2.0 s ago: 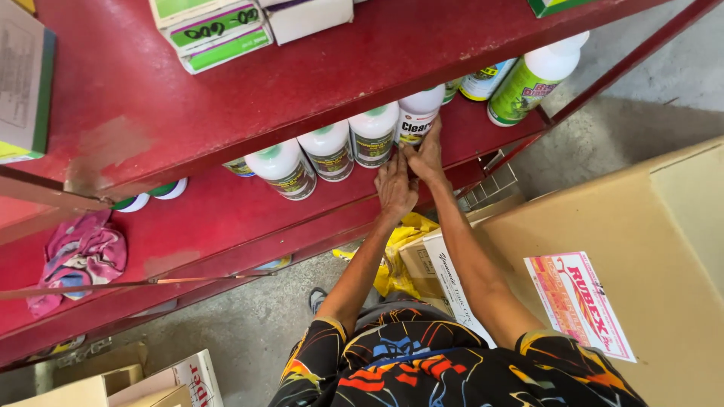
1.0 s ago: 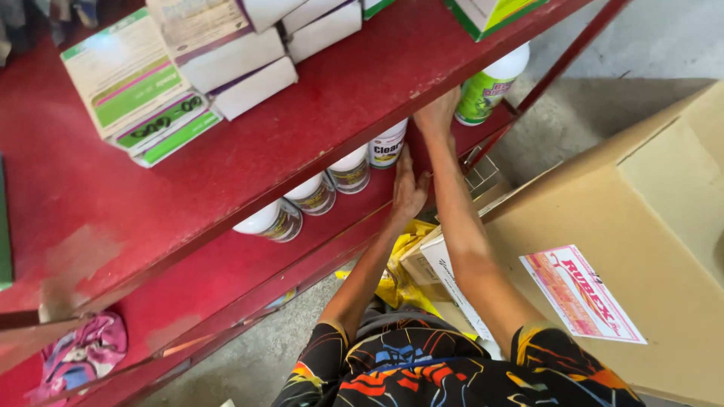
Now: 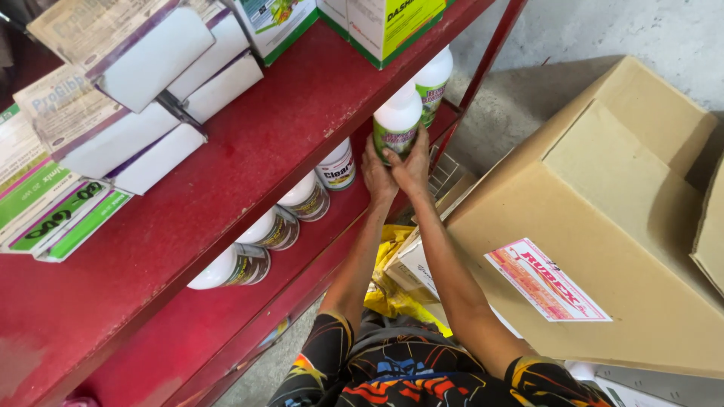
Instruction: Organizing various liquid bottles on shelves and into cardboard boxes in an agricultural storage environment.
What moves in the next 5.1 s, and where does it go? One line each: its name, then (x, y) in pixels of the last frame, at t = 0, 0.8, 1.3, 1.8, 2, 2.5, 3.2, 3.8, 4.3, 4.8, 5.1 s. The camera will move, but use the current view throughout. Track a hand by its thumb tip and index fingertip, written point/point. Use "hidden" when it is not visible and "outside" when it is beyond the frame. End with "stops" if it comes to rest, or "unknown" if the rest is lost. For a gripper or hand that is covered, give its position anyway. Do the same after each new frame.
white bottle with Clear label: (336, 166) (336, 166) (336, 166) (336, 166) (336, 166) (336, 166) (336, 166) (313, 185) (356, 151) (369, 153) hidden
white bottle with lime-green label: (397, 122) (404, 131) (383, 155) (371, 176) (369, 177) (383, 164) (426, 102) (426, 134) stops
white bottle with lime-green label: (431, 84) (436, 91) (414, 107) (402, 121) (398, 124) (417, 113) (455, 83) stops
left hand: (396, 150)/(369, 131) (417, 159)/(374, 127) (402, 181)/(355, 155) (389, 197)/(343, 173) (388, 197)/(343, 174) (398, 185)/(357, 162) (425, 140)/(394, 105) (361, 205)/(327, 183) (381, 184)/(359, 151) (383, 183)/(363, 144) (378, 178)/(361, 145)
right hand: (383, 150)/(421, 118) (439, 116)/(447, 107) (388, 128)/(426, 102) (379, 133)/(419, 118) (370, 133)/(412, 109) (405, 130)/(436, 119) (438, 130)/(443, 120) (329, 179)/(359, 142) (364, 146)/(400, 117) (379, 141)/(393, 123) (373, 137)/(385, 121)

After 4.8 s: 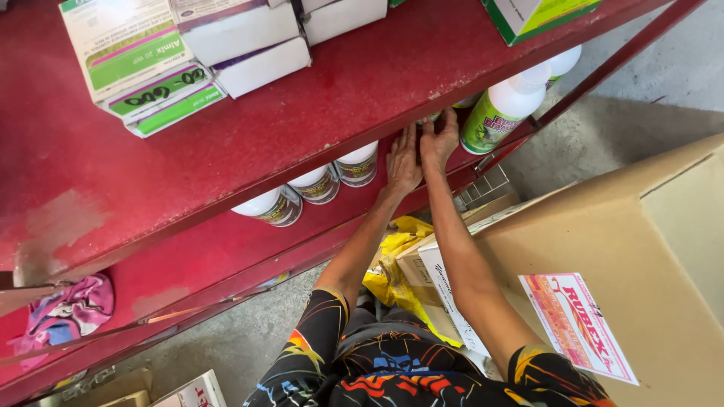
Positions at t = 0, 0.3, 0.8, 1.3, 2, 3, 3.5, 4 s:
white bottle with Clear label: (431, 118) hidden hidden hidden (414, 180) stops
white green-capped bottle with dark label: (269, 207) (269, 207) (269, 207) (269, 207) (269, 207) (269, 207) (269, 207) (281, 228)
left hand: (421, 163)/(408, 118) (416, 157)/(405, 120) (406, 152)/(384, 129) (410, 148)/(399, 132) (396, 200)/(396, 170) (350, 254)/(344, 222) (277, 299)/(262, 280) (298, 265)/(261, 243)
right hand: (426, 117)/(445, 100) (420, 112)/(437, 96) (407, 113)/(422, 100) (385, 117)/(392, 102) (406, 158)/(410, 137) (373, 218)/(396, 190) (308, 263)/(321, 234) (293, 254)/(309, 228)

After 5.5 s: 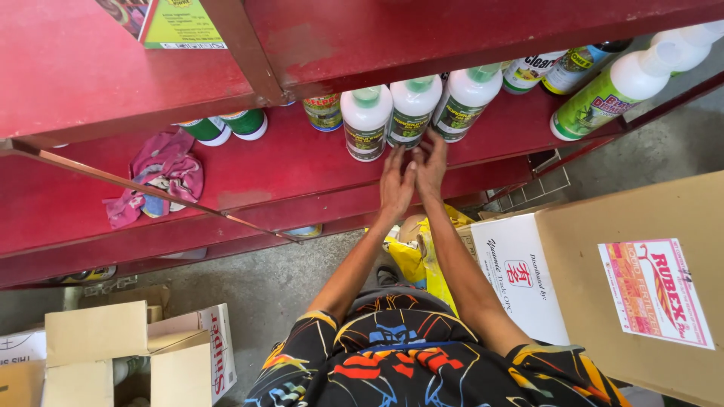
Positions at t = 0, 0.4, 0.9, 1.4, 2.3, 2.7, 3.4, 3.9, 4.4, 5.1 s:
white green-capped bottle with dark label: (366, 121) (359, 133) (357, 134) (361, 163) hidden hidden hidden hidden hidden hidden
white green-capped bottle with dark label: (412, 111) (405, 133) (405, 133) (405, 133) hidden hidden hidden hidden hidden hidden
white green-capped bottle with dark label: (465, 103) (456, 113) (446, 114) (448, 154) hidden hidden hidden hidden hidden hidden
left hand: (410, 166)/(395, 145) (369, 162)/(333, 144) (368, 161)/(331, 143) (344, 216)/(329, 197) outside outside outside outside outside outside
right hand: (417, 151)/(435, 129) (434, 136)/(474, 112) (425, 139)/(462, 111) (349, 249)/(355, 225) outside outside outside outside outside outside

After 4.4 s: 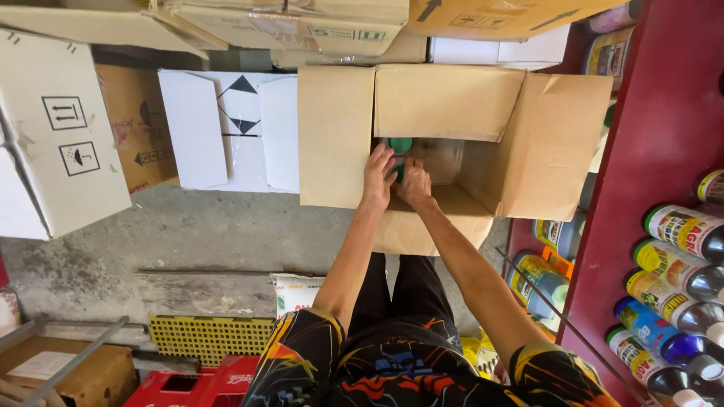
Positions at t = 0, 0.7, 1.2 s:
white bottle with green cap: (397, 173) (456, 213) (577, 281)
left hand: (386, 153)/(385, 146) (400, 169)/(406, 160) (500, 224)/(535, 230)
right hand: (395, 186)/(409, 161) (469, 240)/(495, 216) (681, 388)/outside

